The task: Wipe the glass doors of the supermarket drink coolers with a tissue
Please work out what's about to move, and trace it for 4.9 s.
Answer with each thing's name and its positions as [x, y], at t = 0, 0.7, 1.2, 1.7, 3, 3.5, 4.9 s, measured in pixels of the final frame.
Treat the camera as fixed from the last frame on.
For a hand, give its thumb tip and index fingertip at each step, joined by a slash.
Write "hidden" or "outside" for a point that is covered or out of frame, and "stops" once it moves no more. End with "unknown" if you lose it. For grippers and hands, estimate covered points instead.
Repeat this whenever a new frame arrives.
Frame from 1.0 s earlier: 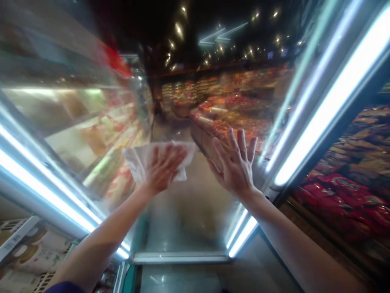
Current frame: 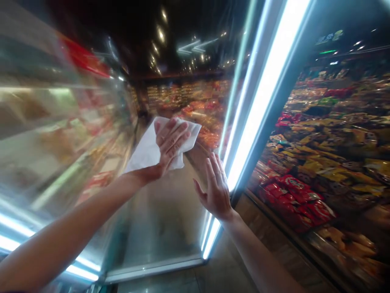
white tissue: [162, 145] [119, 145] [71, 145] [105, 122] [71, 95] [145, 100] [182, 151]
right hand: [195, 179]/[207, 161] [181, 166]/[185, 145] [103, 176]/[82, 144] [87, 141]/[60, 113] [71, 112]/[31, 106] [140, 107]/[110, 96] [167, 164]/[156, 143]

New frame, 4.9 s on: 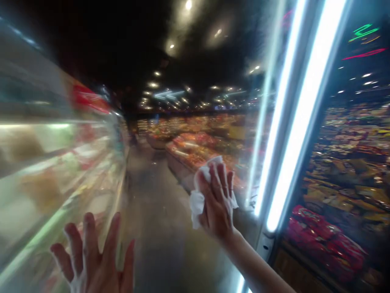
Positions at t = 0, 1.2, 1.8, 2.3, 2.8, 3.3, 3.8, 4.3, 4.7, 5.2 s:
white tissue: [212, 192] [118, 291] [153, 253] [207, 247] [230, 197] [204, 202] [150, 170] [91, 196] [91, 185] [112, 178]
left hand: [128, 243]/[116, 220] outside/[59, 288] [107, 266]/[90, 248] [177, 263]/[184, 247] [178, 226]/[188, 205] [159, 216]/[169, 195] [106, 226]/[110, 202] [40, 222]/[9, 199] [64, 217]/[21, 192] [84, 210]/[51, 188]
right hand: [193, 208]/[183, 185] [115, 289]/[88, 288] [149, 256]/[133, 245] [201, 243]/[188, 235] [218, 206]/[227, 187] [193, 198]/[193, 182] [137, 189]/[125, 168] [77, 200]/[48, 192] [80, 202]/[42, 192] [99, 189]/[75, 178]

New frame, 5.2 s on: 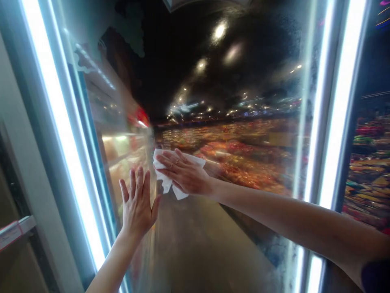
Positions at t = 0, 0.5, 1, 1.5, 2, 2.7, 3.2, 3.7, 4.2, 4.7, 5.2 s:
white tissue: [177, 172] [211, 181] [256, 161] [276, 186] [257, 180] [194, 193] [179, 217] [218, 218] [272, 187] [280, 186] [254, 189]
left hand: [159, 194]/[149, 173] [187, 185]/[182, 163] [215, 181]/[218, 158] [222, 192]/[228, 168] [185, 212]/[187, 191] [162, 220]/[161, 199] [152, 227]/[148, 206] [183, 223]/[179, 200] [231, 215]/[230, 191] [238, 206]/[240, 182] [206, 202]/[207, 180]
right hand: [168, 180]/[155, 169] [206, 183]/[191, 176] [240, 172]/[232, 158] [261, 185]/[260, 168] [243, 193]/[251, 173] [184, 204]/[185, 184] [170, 220]/[167, 200] [212, 214]/[211, 193] [260, 198]/[269, 175] [269, 191]/[281, 170] [241, 190]/[252, 165]

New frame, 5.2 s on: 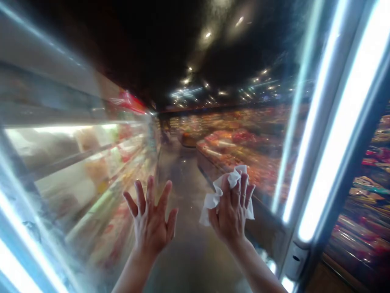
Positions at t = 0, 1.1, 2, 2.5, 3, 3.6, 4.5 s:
white tissue: [227, 195] [132, 216] [199, 190] [231, 207] [244, 186] [189, 152] [121, 124]
left hand: [172, 204]/[168, 183] [103, 225]/[86, 206] [143, 211]/[131, 190] [160, 209]/[158, 190] [146, 216]/[149, 200] [140, 179]/[135, 157] [90, 143]/[67, 111]
right hand: [215, 193]/[228, 166] [124, 209]/[112, 193] [191, 198]/[186, 178] [227, 205]/[226, 186] [230, 192]/[238, 171] [182, 152]/[164, 135] [107, 123]/[84, 111]

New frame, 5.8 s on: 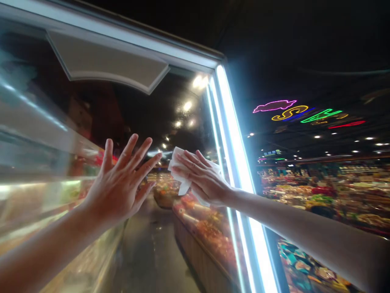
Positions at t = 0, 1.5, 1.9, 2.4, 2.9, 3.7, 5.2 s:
white tissue: [193, 171] [156, 132] [114, 185] [119, 201] [105, 287] outside outside
left hand: [155, 181]/[164, 153] [95, 156]/[103, 128] [69, 174]/[81, 144] [61, 234]/[70, 192] outside/[49, 274] outside outside
right hand: [190, 170]/[175, 158] [139, 137]/[130, 116] [107, 170]/[86, 147] [106, 210]/[94, 180] [96, 288]/[93, 244] outside/[182, 266] outside/[120, 279]

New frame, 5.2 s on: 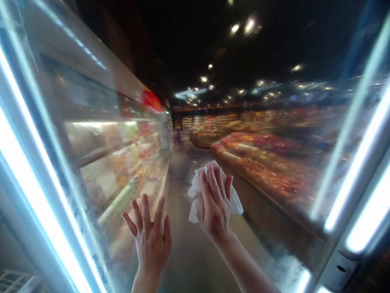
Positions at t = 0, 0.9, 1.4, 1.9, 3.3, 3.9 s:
white tissue: [214, 191] [151, 210] [184, 236] [269, 228] [178, 180] [142, 169]
left hand: [163, 217]/[162, 199] [132, 231]/[126, 211] [152, 230]/[143, 208] [192, 227]/[193, 207] [151, 228]/[147, 208] [140, 215]/[136, 197]
right hand: [201, 196]/[201, 178] [146, 216]/[137, 197] [182, 230]/[170, 212] [263, 220]/[277, 204] [170, 189]/[160, 170] [134, 167]/[113, 158]

